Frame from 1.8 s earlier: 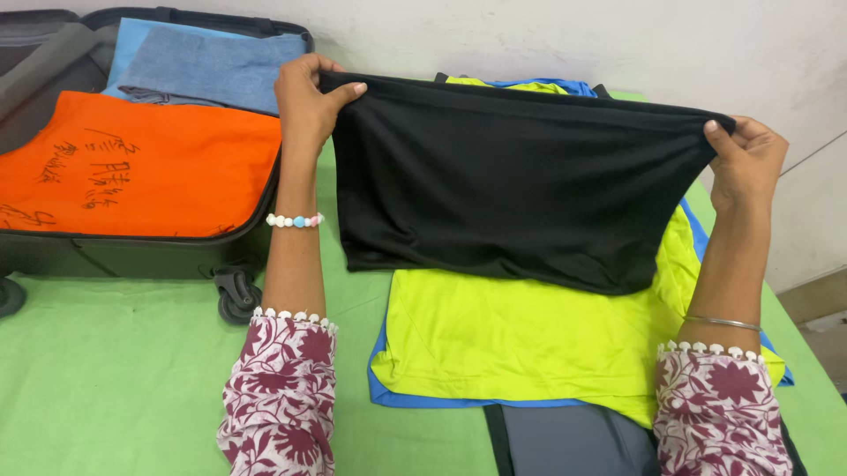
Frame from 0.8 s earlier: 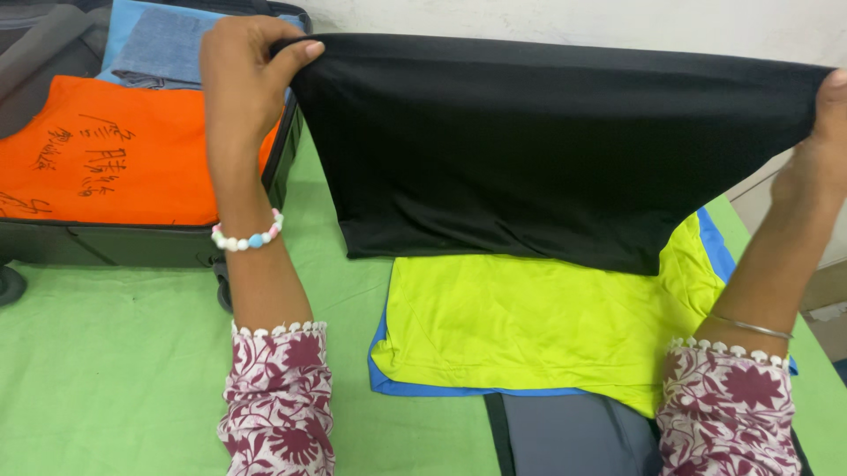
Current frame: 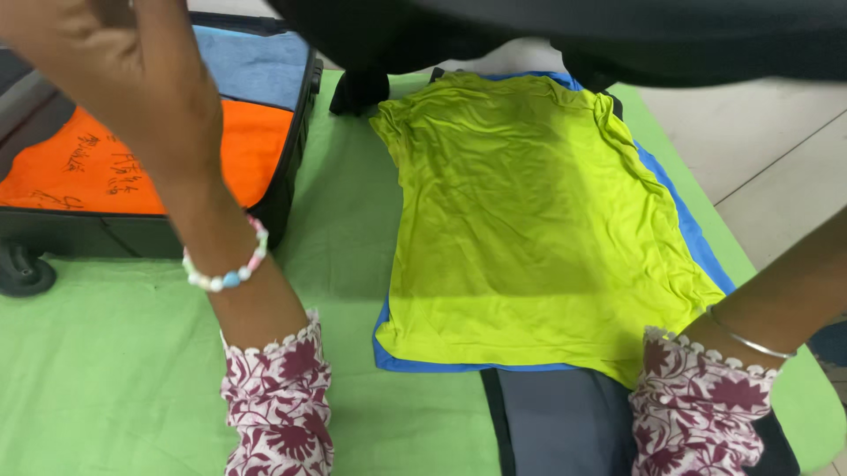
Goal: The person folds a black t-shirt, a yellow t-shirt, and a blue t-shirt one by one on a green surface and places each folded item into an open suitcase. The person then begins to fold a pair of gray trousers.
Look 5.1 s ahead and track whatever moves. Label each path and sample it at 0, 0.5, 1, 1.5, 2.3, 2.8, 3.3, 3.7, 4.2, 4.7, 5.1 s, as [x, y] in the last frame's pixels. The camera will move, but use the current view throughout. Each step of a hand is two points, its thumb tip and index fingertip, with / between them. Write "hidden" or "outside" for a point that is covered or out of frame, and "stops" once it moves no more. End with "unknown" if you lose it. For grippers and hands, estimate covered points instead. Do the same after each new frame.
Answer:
black t-shirt: [543, 26] [475, 253] [474, 198] [462, 124] [457, 147] [460, 150] [510, 92] [496, 186] [494, 225] [494, 240] [488, 230]
left hand: outside [185, 271]/[235, 250] [304, 126]/[305, 120] [364, 33]/outside [401, 208]/[381, 172] [346, 206]/[349, 197] [311, 45]/[310, 32] outside [342, 93]/[330, 103] [338, 127]/[339, 132] [336, 118]/[340, 124]
right hand: [750, 90]/[746, 96] [757, 107]/[760, 108] [707, 148]/[715, 148] [572, 103]/[604, 27] [557, 212]/[556, 176] [597, 212]/[581, 191] [766, 81]/[769, 69] [846, 69]/outside [650, 143]/[662, 140] [637, 156]/[639, 158] [614, 162]/[621, 152]

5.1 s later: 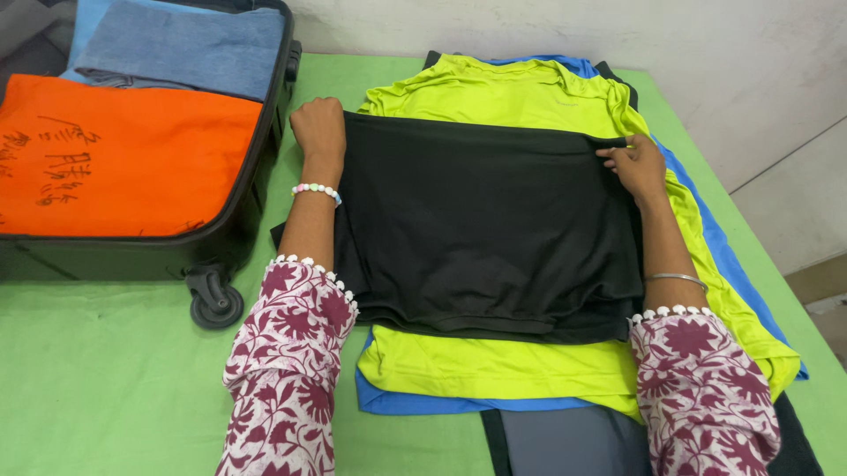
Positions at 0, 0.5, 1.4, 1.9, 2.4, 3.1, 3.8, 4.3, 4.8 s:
black t-shirt: [486, 225] [482, 225] [472, 202] [474, 200] [476, 206] [482, 201] [479, 197] [471, 198] [473, 205]
left hand: [324, 113]/[329, 119] [329, 115]/[326, 121] [525, 292]/[518, 231] [524, 296]/[517, 237] [525, 297]/[521, 237] [527, 293]/[523, 239] [518, 288]/[515, 235] [533, 288]/[525, 236] [635, 300]/[629, 280]
right hand: [615, 151]/[621, 140] [603, 148]/[609, 142] [489, 143]/[495, 122] [483, 125]/[492, 118] [430, 156]/[427, 127] [528, 143]/[539, 112] [636, 217]/[642, 186] [658, 183]/[658, 174] [677, 147]/[676, 131]

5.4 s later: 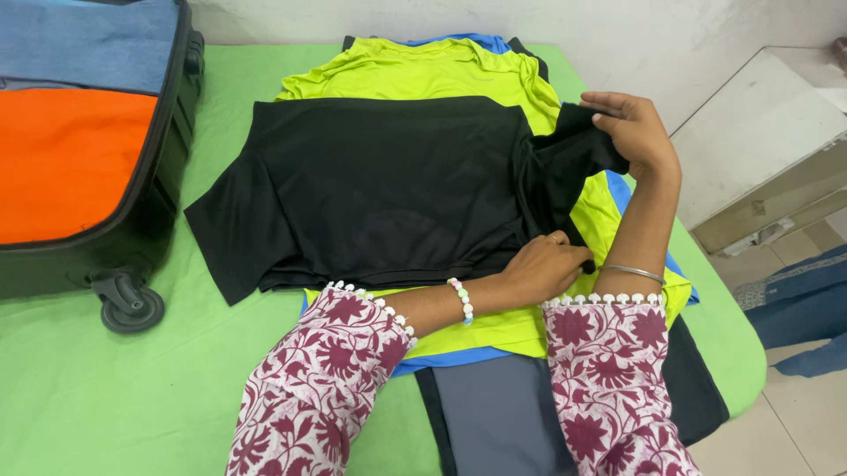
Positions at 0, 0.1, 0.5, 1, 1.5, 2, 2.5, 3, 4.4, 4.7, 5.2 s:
left hand: [576, 271]/[587, 256] [572, 288]/[587, 266] [480, 278]/[491, 253] [465, 259]/[468, 252] [469, 278]/[474, 256] [483, 273]/[494, 247] [543, 240]/[543, 238] [516, 241]/[512, 209] [473, 276]/[472, 232] [477, 265]/[470, 232] [496, 181]/[473, 180]
right hand: [596, 121]/[584, 100] [605, 130]/[592, 108] [617, 164]/[619, 155] [622, 173]/[637, 170] [623, 174]/[635, 175] [616, 184]/[634, 187] [640, 192]/[644, 182] [627, 166]/[640, 153] [562, 134]/[562, 92] [550, 163]/[541, 151] [539, 137]/[531, 136]

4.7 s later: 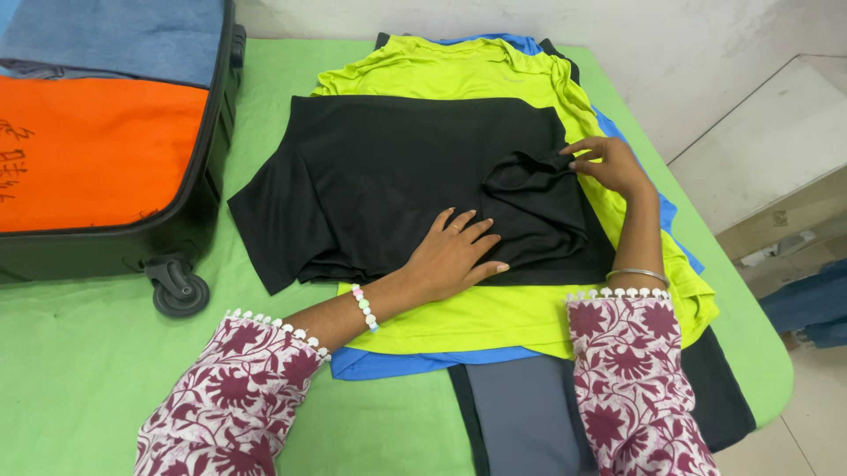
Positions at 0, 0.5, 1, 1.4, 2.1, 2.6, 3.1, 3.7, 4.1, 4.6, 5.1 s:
left hand: [504, 266]/[495, 233] [521, 183]/[498, 181] [506, 196]/[489, 200] [491, 201]/[483, 199] [521, 230]/[529, 222] [580, 251]/[571, 251] [582, 251]/[586, 245] [532, 205]/[521, 159] [522, 218]/[508, 167] [424, 287]/[428, 238] [422, 289]/[426, 238]
right hand: [575, 166]/[566, 154] [565, 139]/[555, 139] [548, 153]/[543, 149] [537, 155]/[543, 147] [556, 154]/[557, 146] [552, 152]/[556, 146] [553, 134]/[553, 126] [549, 133]/[560, 111] [515, 159]/[531, 128] [441, 195]/[444, 154] [294, 282]/[261, 242]

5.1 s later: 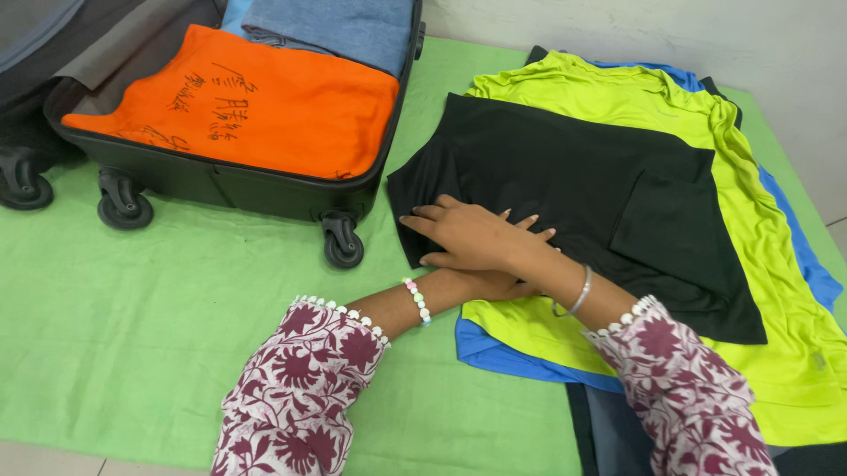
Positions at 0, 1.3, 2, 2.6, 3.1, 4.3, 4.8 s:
black t-shirt: [569, 209] [585, 213] [584, 192] [594, 202] [599, 198] [587, 206] [572, 206]
left hand: [544, 296]/[558, 248] [550, 297]/[552, 260] [554, 294]/[542, 271] [482, 273]/[500, 238] [442, 233]/[463, 212] [414, 217]/[428, 208] [420, 225]/[407, 213]
right hand: [432, 259]/[412, 217] [525, 185]/[522, 169] [545, 241]/[519, 213] [559, 278]/[548, 238] [562, 306]/[551, 251] [723, 282]/[751, 266] [719, 296]/[745, 296]

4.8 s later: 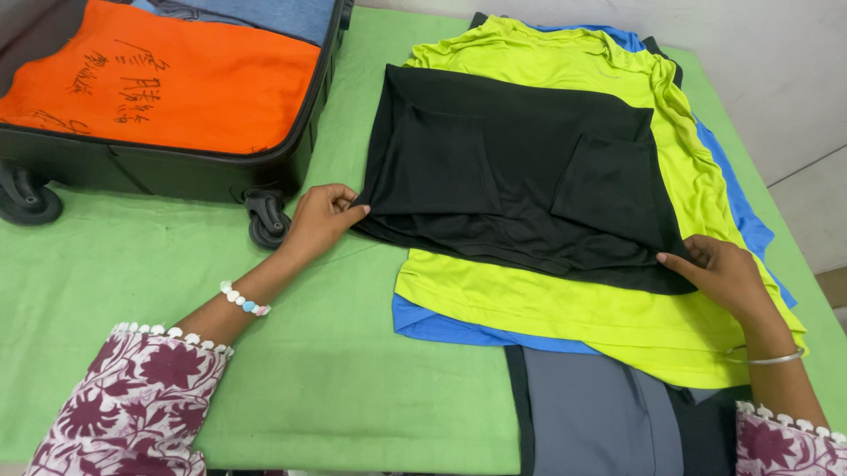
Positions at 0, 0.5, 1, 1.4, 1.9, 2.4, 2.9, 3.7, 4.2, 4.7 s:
black t-shirt: [519, 178] [520, 172] [534, 190] [516, 193] [508, 195] [514, 220] [515, 216] [511, 213] [504, 198] [475, 126]
left hand: [365, 209]/[352, 196] [361, 187]/[351, 169] [375, 201]/[356, 160] [414, 118]/[375, 83] [397, 117]/[399, 71] [526, 134]/[526, 77] [519, 134]/[517, 67] [528, 120]/[537, 46] [534, 74]/[526, 66] outside
right hand: [665, 259]/[689, 257] [674, 265]/[669, 220] [733, 245]/[732, 211] [620, 170]/[664, 136] [619, 174]/[626, 125] [521, 155]/[552, 82] [522, 165]/[541, 80] [535, 151]/[543, 63] [518, 132]/[575, 35] [498, 144]/[499, 114]

